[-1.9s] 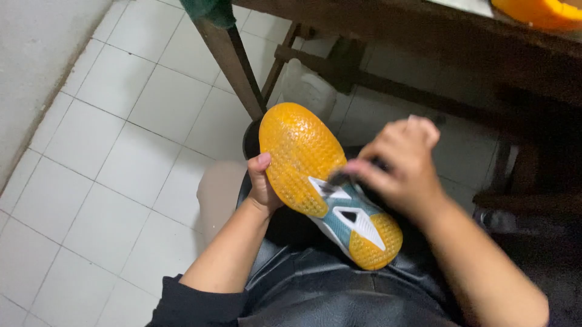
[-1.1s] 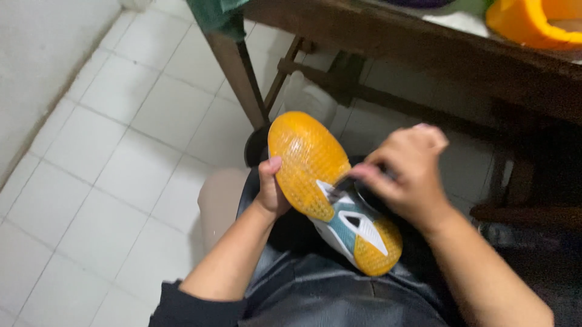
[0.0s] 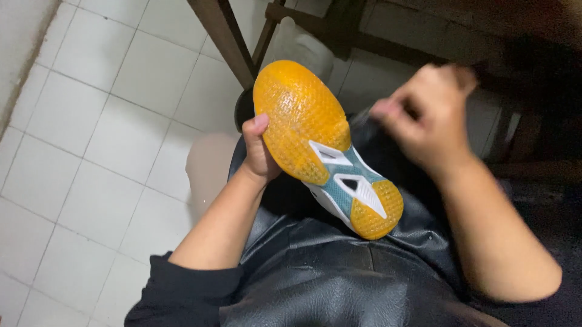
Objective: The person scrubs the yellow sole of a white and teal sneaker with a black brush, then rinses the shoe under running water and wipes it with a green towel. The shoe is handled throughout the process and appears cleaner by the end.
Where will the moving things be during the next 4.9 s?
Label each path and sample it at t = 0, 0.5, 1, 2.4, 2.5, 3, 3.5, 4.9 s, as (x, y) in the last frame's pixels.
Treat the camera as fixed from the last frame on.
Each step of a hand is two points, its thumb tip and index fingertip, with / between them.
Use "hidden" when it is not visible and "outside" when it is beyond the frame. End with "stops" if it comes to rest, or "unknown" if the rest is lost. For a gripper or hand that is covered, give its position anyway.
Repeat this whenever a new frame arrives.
white and teal sneaker with yellow sole: (322, 149) (324, 155) (330, 157) (328, 158) (326, 161) (330, 165) (334, 163) (332, 174)
small black brush: (377, 111) (402, 99) (392, 111) (337, 124) (363, 154) (366, 173) (370, 169) (375, 187)
left hand: (263, 111)/(298, 92) (264, 125)/(296, 106) (271, 125)/(302, 104) (279, 117)/(303, 63) (278, 120)/(293, 67) (282, 126)/(294, 65) (283, 112)/(298, 68) (274, 139)/(290, 79)
right hand: (374, 105)/(392, 109) (405, 92)/(421, 94) (386, 105)/(408, 108) (365, 150)/(341, 111) (385, 182)/(365, 145) (397, 208)/(365, 163) (402, 196)/(371, 157) (394, 205)/(375, 174)

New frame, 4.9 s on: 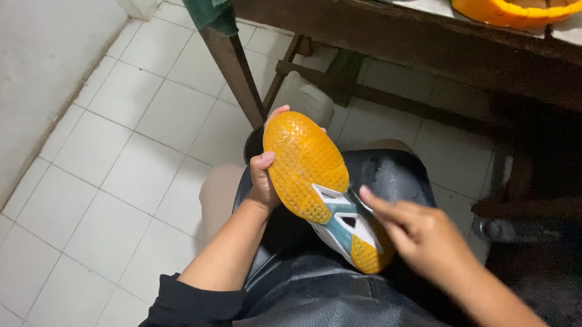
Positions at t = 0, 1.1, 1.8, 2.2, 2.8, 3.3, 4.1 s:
small black brush: (364, 205) (344, 152) (373, 176) (369, 163) (353, 174) (354, 167) (362, 144)
left hand: (274, 158)/(288, 112) (271, 159)/(291, 112) (261, 163)/(293, 118) (259, 165)/(296, 126) (262, 162)/(302, 130) (267, 157)/(308, 125) (266, 152)/(306, 125)
right hand: (381, 222)/(363, 193) (367, 180)/(342, 142) (388, 191)/(377, 162) (372, 149)/(379, 154) (358, 165)/(360, 165) (359, 155)/(361, 159) (358, 136)/(370, 137)

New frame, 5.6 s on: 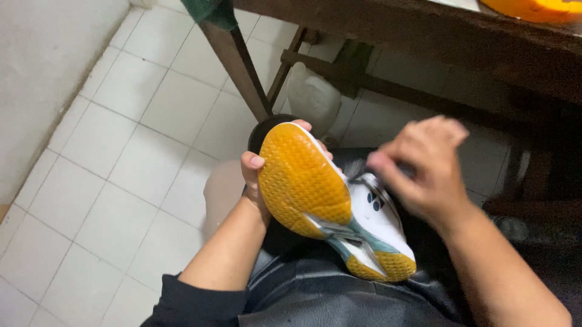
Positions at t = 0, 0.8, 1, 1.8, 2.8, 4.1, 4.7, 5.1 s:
white and teal sneaker with yellow sole: (331, 202) (331, 206) (332, 209) (333, 184) (332, 178) (319, 182) (315, 184) (310, 181)
small black brush: (368, 167) (394, 157) (417, 171) (389, 194) (351, 210) (338, 222) (305, 226) (300, 197)
left hand: (262, 162)/(305, 129) (256, 168)/(300, 139) (249, 176)/(292, 147) (277, 139)/(312, 114) (289, 127)/(332, 116) (277, 128)/(296, 109) (274, 138)/(287, 109) (268, 142)/(285, 118)
right hand: (369, 159)/(378, 163) (397, 147)/(403, 154) (428, 152)/(427, 164) (392, 179)/(403, 182) (341, 207)/(353, 197) (364, 233)/(328, 207) (332, 242)/(303, 223) (329, 222)/(303, 200)

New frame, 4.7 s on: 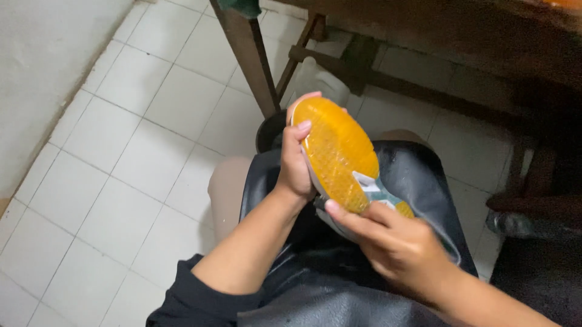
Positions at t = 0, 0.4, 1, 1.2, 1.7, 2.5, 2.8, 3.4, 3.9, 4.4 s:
white and teal sneaker with yellow sole: (346, 173) (341, 170) (341, 179) (343, 180) (337, 185) (339, 178) (338, 175) (339, 177) stops
small black brush: (333, 214) (331, 184) (334, 225) (351, 229) (345, 212) (356, 232) (323, 181) (349, 211) (349, 212) (341, 193)
left hand: (307, 125)/(319, 98) (301, 129)/(317, 107) (294, 132)/(312, 110) (299, 131)/(318, 106) (293, 143)/(311, 113) (293, 132)/(317, 108) (293, 135)/(320, 113) (291, 128)/(318, 109) (295, 130)/(320, 110) (299, 138)/(322, 112)
right hand: (360, 231)/(333, 211) (359, 210)/(336, 187) (363, 239)/(332, 216) (381, 251)/(358, 233) (374, 244)/(351, 214) (371, 251)/(353, 228) (345, 202)/(326, 186) (374, 239)/(350, 211) (384, 244)/(350, 213) (368, 221)/(345, 195)

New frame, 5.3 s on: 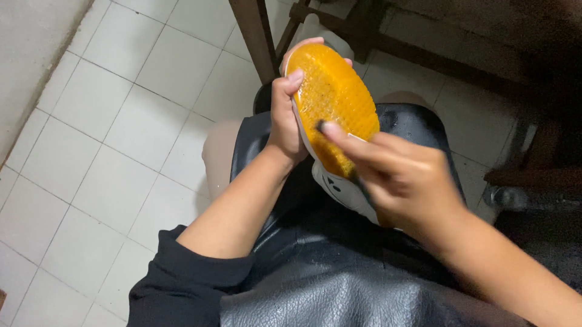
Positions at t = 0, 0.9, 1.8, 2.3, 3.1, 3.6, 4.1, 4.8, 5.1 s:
white and teal sneaker with yellow sole: (341, 123) (330, 127) outside outside (363, 123) (366, 133) (371, 136) stops
small black brush: (326, 129) (332, 165) outside outside (356, 139) (378, 168) (364, 154) (393, 173) (378, 169)
left hand: (298, 76)/(322, 47) (275, 76)/(305, 52) outside outside (321, 76)/(353, 68) (322, 80)/(351, 71) (330, 85)/(358, 67) (328, 83)/(362, 76) (327, 86)/(358, 79)
right hand: (352, 158)/(330, 132) (368, 181)/(338, 166) outside outside (393, 166)/(361, 140) (403, 191)/(380, 158) (391, 182)/(372, 153) (409, 192)/(392, 161) (402, 191)/(384, 165)

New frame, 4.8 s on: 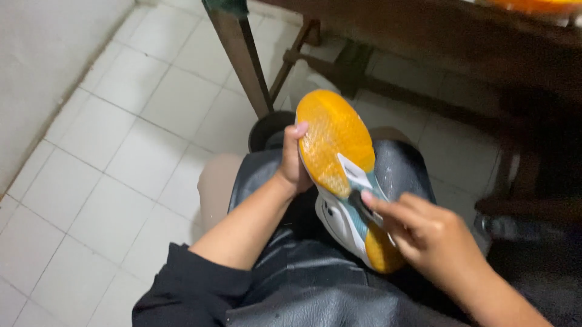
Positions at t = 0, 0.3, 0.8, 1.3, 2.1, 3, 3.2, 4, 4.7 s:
small black brush: (365, 207) (350, 203) (360, 207) (336, 181) (346, 187) (329, 181) (354, 208) (360, 209) (346, 203)
right hand: (381, 224)/(362, 197) (373, 224)/(354, 200) (376, 217)/(356, 194) (360, 207)/(339, 184) (366, 211)/(347, 186) (356, 207)/(338, 186) (377, 227)/(355, 204) (381, 229)/(359, 204) (372, 221)/(351, 200)

